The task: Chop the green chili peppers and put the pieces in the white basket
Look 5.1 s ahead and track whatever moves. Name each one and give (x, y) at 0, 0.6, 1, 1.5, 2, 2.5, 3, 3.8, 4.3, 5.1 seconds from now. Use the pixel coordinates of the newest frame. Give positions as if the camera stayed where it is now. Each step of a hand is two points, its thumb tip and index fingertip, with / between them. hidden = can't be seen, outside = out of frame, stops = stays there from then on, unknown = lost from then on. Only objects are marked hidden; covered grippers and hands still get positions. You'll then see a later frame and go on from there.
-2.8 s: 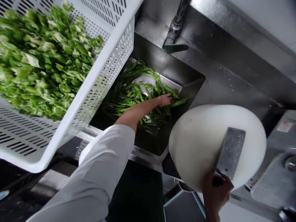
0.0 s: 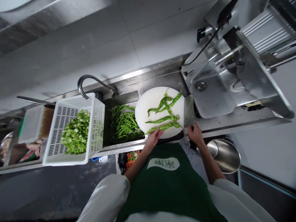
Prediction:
steel cleaver with black handle: (189, 113) (189, 114) (190, 114) (190, 114) (189, 114) (189, 113) (189, 113) (181, 124) (180, 125) (181, 122)
right hand: (189, 126)/(189, 124) (188, 127)/(188, 124) (188, 127)/(188, 125) (188, 127)/(189, 126) (188, 127)/(188, 126) (188, 127)/(188, 125) (189, 126)/(189, 125) (188, 146)/(186, 147) (187, 144)/(186, 146) (189, 137)/(188, 140)

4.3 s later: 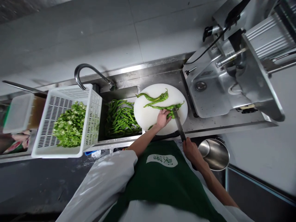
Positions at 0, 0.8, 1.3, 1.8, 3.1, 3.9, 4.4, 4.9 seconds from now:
steel cleaver with black handle: (178, 123) (179, 120) (179, 114) (178, 112) (177, 112) (178, 113) (176, 106) (161, 93)
left hand: (171, 116)/(171, 113) (163, 108)/(166, 105) (158, 111)/(162, 108) (162, 109)/(163, 105) (163, 101)/(164, 100) stops
right hand: (183, 141)/(182, 143) (185, 135)/(185, 137) (188, 131)/(188, 133) (185, 127)/(185, 129) (184, 125)/(184, 128) (186, 127)/(185, 129) (185, 121)/(185, 123) (172, 105)/(172, 107)

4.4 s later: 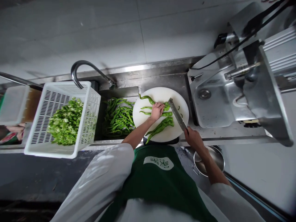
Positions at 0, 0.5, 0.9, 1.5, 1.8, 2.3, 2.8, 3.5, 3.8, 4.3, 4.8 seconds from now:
steel cleaver with black handle: (177, 114) (164, 99) (188, 104) (213, 140) (210, 138) (188, 127) (183, 123) (172, 119) (178, 118) (177, 117) (168, 119)
handful of green chili stem ends: hidden hidden (178, 114) (183, 116) (182, 113) (123, 140) (113, 162) hidden hidden hidden hidden
left hand: (164, 108)/(166, 107) (164, 109)/(166, 108) (164, 102)/(164, 100) (184, 122)/(185, 115) (183, 115)/(185, 113) (119, 136)/(122, 133) (103, 158)/(100, 158) (159, 125)/(162, 115) (155, 107)/(157, 102) (164, 117)/(162, 106) (163, 117)/(160, 107)
right hand: (185, 131)/(185, 132) (173, 113)/(174, 114) (191, 122)/(190, 124) (207, 155)/(205, 160) (206, 153)/(203, 157) (189, 142)/(189, 146) (186, 137)/(187, 140) (176, 137)/(177, 138) (180, 136)/(181, 137) (178, 135)/(178, 136) (174, 136)/(173, 134)

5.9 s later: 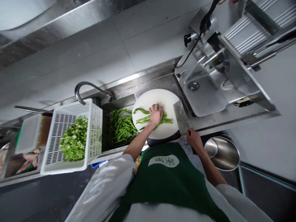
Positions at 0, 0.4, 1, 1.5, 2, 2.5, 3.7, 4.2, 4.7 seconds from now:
steel cleaver with black handle: (182, 118) (182, 118) (181, 118) (166, 116) (174, 117) (176, 115) (172, 121) (170, 121) (169, 123)
handful of cut green chili pieces: (160, 110) (163, 109) (63, 139) hidden hidden hidden hidden hidden hidden
left hand: (163, 110)/(162, 107) (168, 111)/(168, 109) (67, 133)/(61, 136) (162, 112)/(157, 105) (164, 119)/(160, 111) (167, 125)/(164, 114) (167, 124)/(164, 114) (165, 123)/(161, 113) unknown
right hand: (187, 131)/(188, 133) (188, 132)/(188, 133) (184, 131)/(185, 133) (173, 133)/(174, 133) (181, 131)/(181, 133) (179, 125)/(182, 130) (175, 130)/(176, 135) (172, 132)/(172, 136) (170, 133)/(171, 138)

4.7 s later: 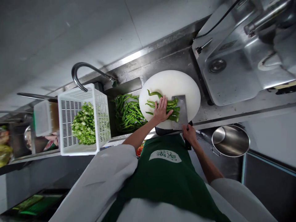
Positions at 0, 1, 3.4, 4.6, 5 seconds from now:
steel cleaver with black handle: (180, 112) (175, 109) hidden (174, 112) (170, 109)
bunch of long green chili peppers: (163, 107) (164, 108) (172, 107) (173, 110) (173, 109)

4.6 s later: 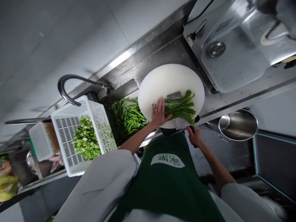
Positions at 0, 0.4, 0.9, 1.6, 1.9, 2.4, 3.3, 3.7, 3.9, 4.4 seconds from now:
steel cleaver with black handle: (179, 110) (174, 108) (170, 107) (165, 105) (164, 105) (167, 105) (214, 100) (226, 101) (230, 104) (211, 100)
bunch of long green chili peppers: (177, 108) (176, 107) (175, 106) (174, 106) (174, 107) (171, 100) (176, 102) (178, 103) (177, 102) (170, 104)
left hand: (172, 115)/(164, 102) (171, 114)/(164, 101) (168, 113)/(159, 100) (167, 112)/(158, 100) (165, 112)/(158, 100) (160, 108)/(156, 98) (173, 93)/(168, 86) (187, 94)/(187, 88) (205, 94)/(203, 91) (156, 84)/(153, 85)
right hand: (186, 127)/(188, 133) (181, 127)/(183, 132) (176, 126)/(179, 131) (169, 124)/(172, 127) (167, 124)/(171, 126) (177, 122)/(180, 124) (226, 121)/(231, 123) (235, 124)/(237, 127) (237, 127)/(239, 130) (222, 121)/(224, 124)

